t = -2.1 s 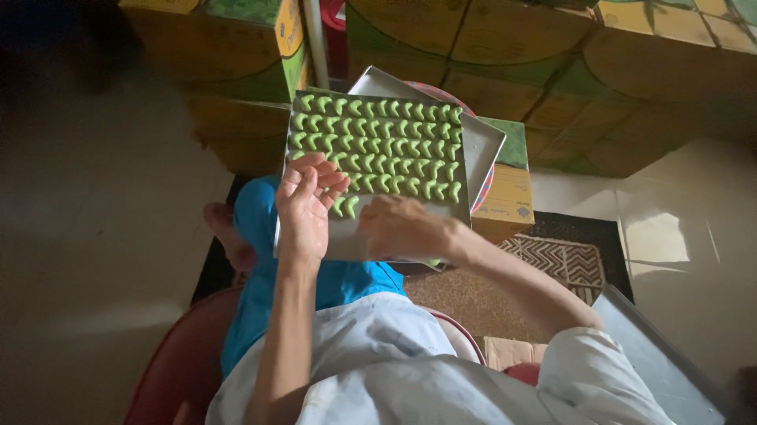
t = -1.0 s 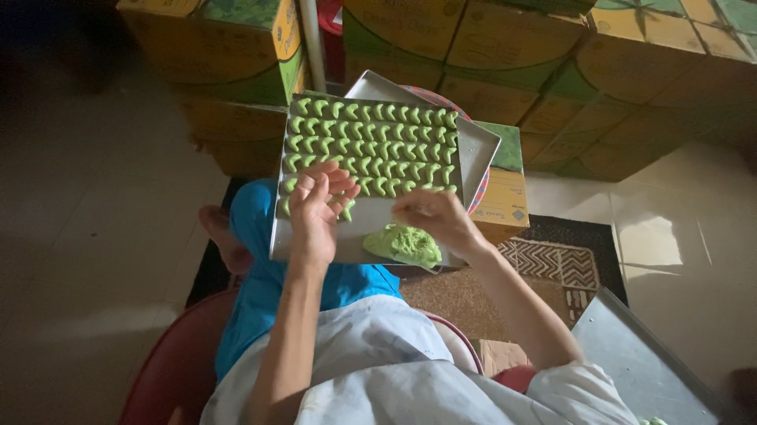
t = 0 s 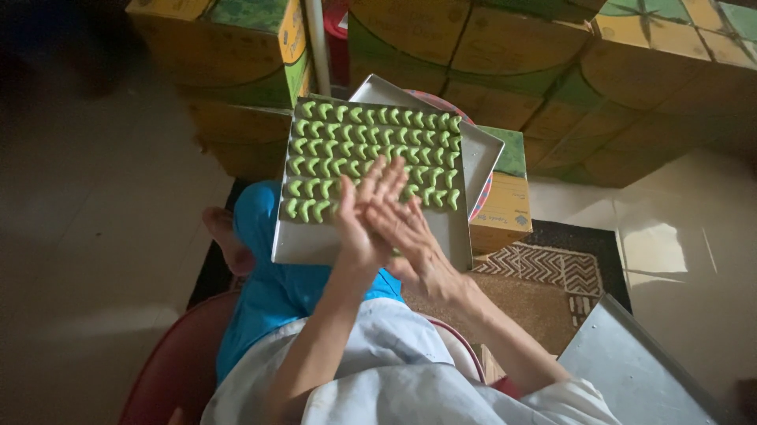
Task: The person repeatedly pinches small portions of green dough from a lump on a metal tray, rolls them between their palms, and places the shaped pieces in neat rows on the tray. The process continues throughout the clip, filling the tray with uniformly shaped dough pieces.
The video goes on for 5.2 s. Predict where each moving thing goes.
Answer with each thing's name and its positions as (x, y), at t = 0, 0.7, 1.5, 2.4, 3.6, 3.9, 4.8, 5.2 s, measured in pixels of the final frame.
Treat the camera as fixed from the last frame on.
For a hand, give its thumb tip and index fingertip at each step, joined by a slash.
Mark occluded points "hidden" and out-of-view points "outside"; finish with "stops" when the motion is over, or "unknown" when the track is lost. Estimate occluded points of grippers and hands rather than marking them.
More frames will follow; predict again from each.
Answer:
small green dough piece: hidden hidden (368, 229) (402, 201) (358, 215) stops
left hand: (333, 176)/(378, 152) (331, 182)/(378, 158) (326, 179)/(375, 157) (396, 193)/(402, 197) (309, 176)/(317, 165) (320, 180)/(325, 169) (353, 187)/(357, 176) (357, 188)/(360, 177)
right hand: (389, 274)/(367, 213) (383, 285)/(359, 218) (398, 244)/(372, 199) (404, 200)/(403, 187) (356, 207)/(356, 206) (386, 233)/(384, 222) (385, 258)/(386, 236) (395, 239)/(393, 234)

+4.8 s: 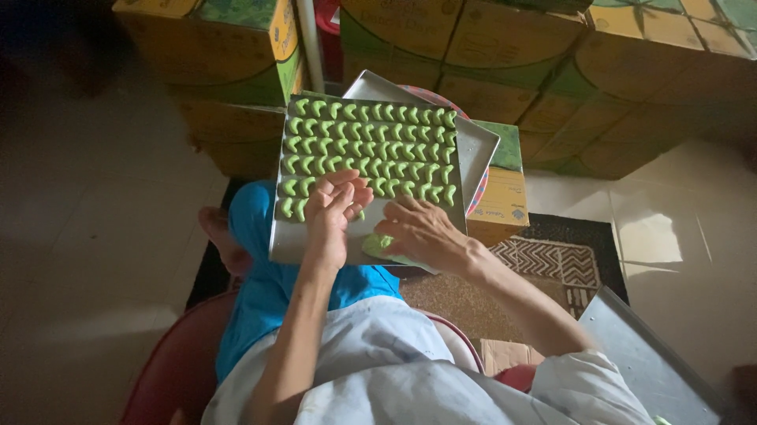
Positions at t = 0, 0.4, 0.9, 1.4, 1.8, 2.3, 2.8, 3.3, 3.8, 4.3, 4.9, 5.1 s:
small green dough piece: hidden hidden (406, 220) (381, 224) hidden hidden hidden hidden hidden (364, 231) (396, 202) (399, 201)
left hand: (350, 184)/(354, 173) (354, 185)/(358, 174) (357, 186)/(362, 176) (355, 179)/(397, 162) (335, 174)/(373, 151) (330, 174)/(375, 148) (332, 179)/(383, 155) (312, 178)/(357, 151) (330, 179)/(379, 157) (325, 179)/(372, 156) (386, 190)/(391, 196) (395, 195)/(395, 204)
right hand: (384, 255)/(384, 233) (394, 235)/(392, 231) (414, 227)/(401, 216) (383, 232)/(385, 215) (384, 259)/(357, 227) (387, 301)/(360, 228) (384, 299)/(357, 225) (387, 309)/(356, 238) (385, 305)/(353, 233) (387, 239)/(372, 204) (400, 204)/(400, 190) (402, 199)/(401, 188)

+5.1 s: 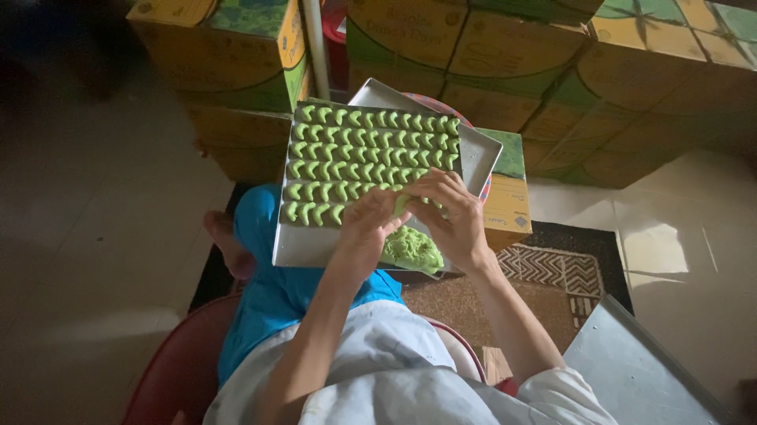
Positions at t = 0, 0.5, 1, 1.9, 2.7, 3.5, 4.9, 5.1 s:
small green dough piece: (401, 204) (392, 191) (374, 215) (375, 212) (375, 212) (375, 212) hidden hidden
left hand: (397, 199)/(397, 208) (338, 177)/(353, 169) (319, 181)/(328, 168) (319, 180)/(326, 169) (329, 182)/(336, 171) (336, 185)/(343, 176) (366, 168)/(391, 156) (349, 175)/(372, 163)
right hand: (404, 203)/(402, 192) (398, 191)/(393, 182) (372, 212)/(373, 211) (372, 203)/(362, 209) (362, 267)/(368, 249) (381, 249)/(389, 251) (403, 223)/(401, 212) (404, 228)/(399, 220)

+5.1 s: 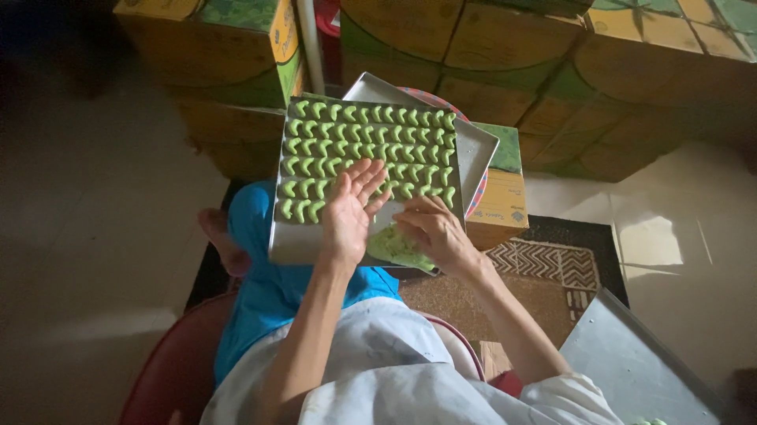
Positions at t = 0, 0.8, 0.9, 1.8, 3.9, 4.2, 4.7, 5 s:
small green dough piece: hidden hidden hidden hidden (390, 209) (398, 202) (396, 197) (394, 192)
left hand: (342, 172)/(366, 159) (352, 173)/(393, 154) (341, 170)/(383, 149) (344, 175)/(383, 155) (391, 213)/(387, 197) (392, 193)/(400, 200) (392, 189)/(397, 196) (385, 189)/(389, 185)
right hand: (399, 225)/(394, 217) (379, 223)/(376, 210) (372, 244)/(361, 214) (373, 298)/(351, 227) (395, 209)/(391, 195) (403, 205)/(401, 191) (403, 195)/(399, 180) (400, 189)/(396, 177)

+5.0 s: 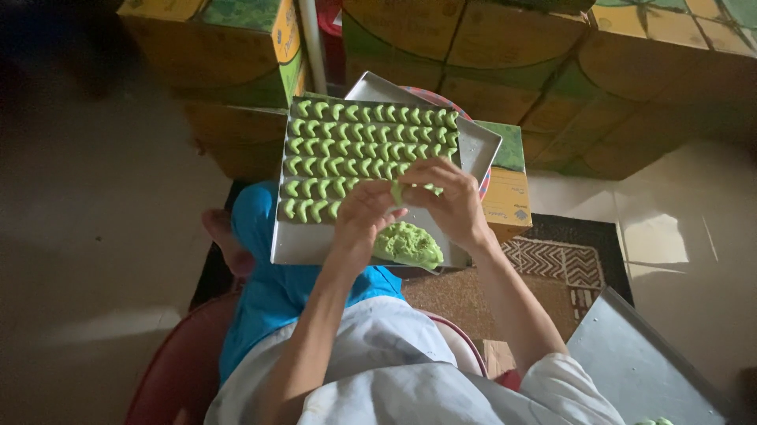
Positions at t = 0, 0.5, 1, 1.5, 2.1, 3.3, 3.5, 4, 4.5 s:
small green dough piece: (397, 192) (391, 203) stops
left hand: (389, 190)/(392, 186) (341, 180)/(347, 170) (340, 180)/(348, 170) (342, 180)/(348, 171) (345, 182)/(351, 173) (350, 180)/(390, 163) (334, 176)/(374, 152) (332, 177)/(377, 153) (342, 180)/(390, 157)
right hand: (404, 189)/(399, 178) (395, 201)/(392, 197) (388, 205)/(387, 204) (375, 255)/(378, 239) (379, 254)/(383, 242) (381, 223)/(380, 215) (371, 269)/(356, 226) (371, 304)/(358, 226) (380, 302)/(355, 227)

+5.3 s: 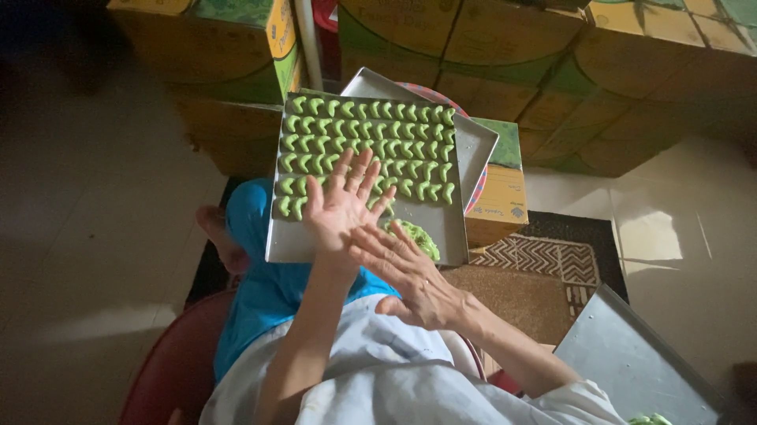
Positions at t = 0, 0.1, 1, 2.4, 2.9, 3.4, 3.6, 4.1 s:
small green dough piece: hidden hidden (369, 233) (406, 204) (401, 207) hidden hidden hidden
left hand: (310, 175)/(356, 147) (328, 177)/(372, 153) (343, 178)/(383, 160) (340, 178)/(348, 167) (339, 180)/(348, 168) (341, 182)/(348, 170) stops
right hand: (379, 317)/(349, 246) (376, 309)/(348, 237) (372, 233)/(370, 218) (404, 205)/(400, 199) (401, 207)/(402, 203) (386, 242)/(382, 226) (390, 238)/(390, 231) (394, 236)/(388, 230)

